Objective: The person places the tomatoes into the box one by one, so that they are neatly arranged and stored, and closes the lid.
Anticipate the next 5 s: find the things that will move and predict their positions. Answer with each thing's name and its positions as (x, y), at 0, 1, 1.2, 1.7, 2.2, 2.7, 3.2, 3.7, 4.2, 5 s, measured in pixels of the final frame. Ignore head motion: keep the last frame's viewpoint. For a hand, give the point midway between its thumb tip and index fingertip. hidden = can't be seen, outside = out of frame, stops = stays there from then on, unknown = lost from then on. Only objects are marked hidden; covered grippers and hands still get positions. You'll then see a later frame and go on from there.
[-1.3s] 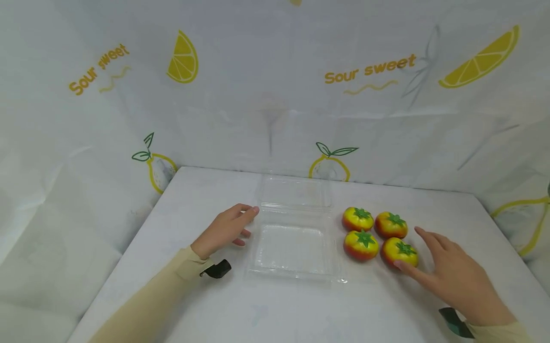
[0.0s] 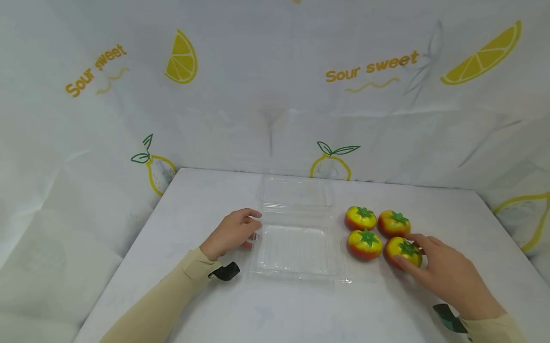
yellow-red tomato: (403, 253) (408, 246) (402, 238) (352, 218) (306, 219) (280, 230) stops
right hand: (412, 252) (414, 245) (408, 237) (354, 218) (308, 220) (282, 230) (279, 231) (279, 232) (288, 226) (387, 210)

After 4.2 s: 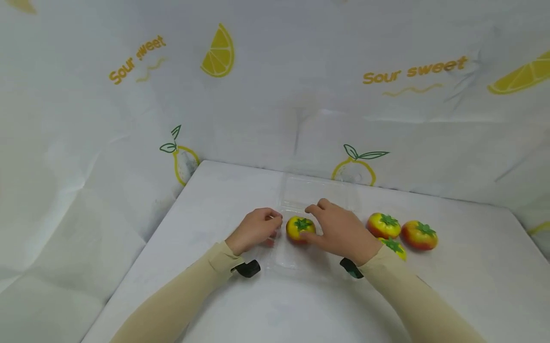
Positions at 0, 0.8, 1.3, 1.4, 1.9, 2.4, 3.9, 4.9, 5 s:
yellow-red tomato: (419, 234) (419, 234) (419, 234) (419, 234) (420, 234) (421, 234) (425, 226) (352, 222) (342, 224)
right hand: (312, 227) (416, 219) (428, 228) (428, 229) (426, 231) (426, 232) (429, 225) (354, 223) (345, 225)

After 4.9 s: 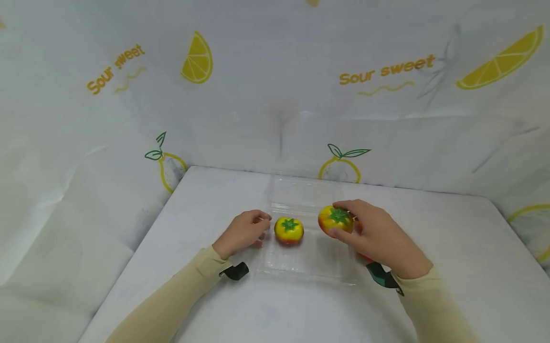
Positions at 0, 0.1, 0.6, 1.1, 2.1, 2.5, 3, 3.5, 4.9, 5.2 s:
yellow-red tomato: (336, 220) (327, 223) (295, 243) (288, 251) (288, 255) stops
yellow-red tomato: (373, 248) (373, 248) (373, 248) (373, 248) (373, 248) (373, 248) (373, 248) (374, 246) (379, 242) (375, 235)
right hand: (338, 221) (329, 224) (297, 245) (289, 254) (289, 254) (292, 254) (354, 240) (380, 246) (383, 245) (379, 237)

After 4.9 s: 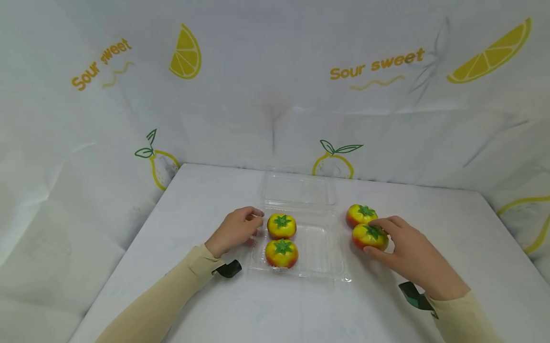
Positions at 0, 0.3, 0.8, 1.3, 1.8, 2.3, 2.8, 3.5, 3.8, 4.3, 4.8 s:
yellow-red tomato: (370, 238) (366, 230) (354, 217) (330, 216) (312, 223) (308, 228) (309, 230) (314, 230) (318, 235) stops
right hand: (374, 241) (370, 233) (358, 220) (334, 219) (317, 226) (312, 231) (313, 232) (316, 232) (331, 219) (375, 206) (369, 209)

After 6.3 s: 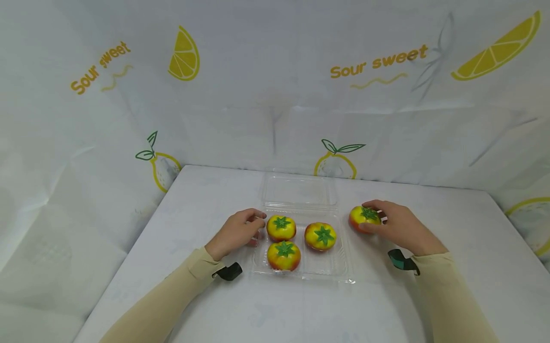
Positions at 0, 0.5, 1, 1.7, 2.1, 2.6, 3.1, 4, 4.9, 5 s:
yellow-red tomato: (365, 219) (365, 218) (368, 216) (363, 213) (352, 220) (328, 241) (319, 250) (314, 256) (321, 254) (321, 254)
right hand: (368, 218) (369, 218) (370, 216) (365, 213) (356, 220) (334, 240) (325, 252) (320, 258) (329, 243) (337, 231)

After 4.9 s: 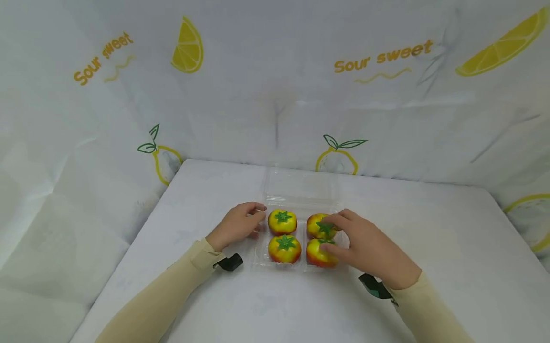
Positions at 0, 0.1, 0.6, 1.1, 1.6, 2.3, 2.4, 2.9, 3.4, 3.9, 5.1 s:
left hand: (272, 212) (270, 207) (269, 190) (271, 192) (271, 191) (268, 187) (267, 187) (267, 190) (260, 193) (258, 218) (260, 228)
right hand: (330, 238) (338, 226) (350, 195) (343, 199) (346, 196) (350, 189) (351, 188) (355, 188) (353, 198) (354, 202) (353, 231)

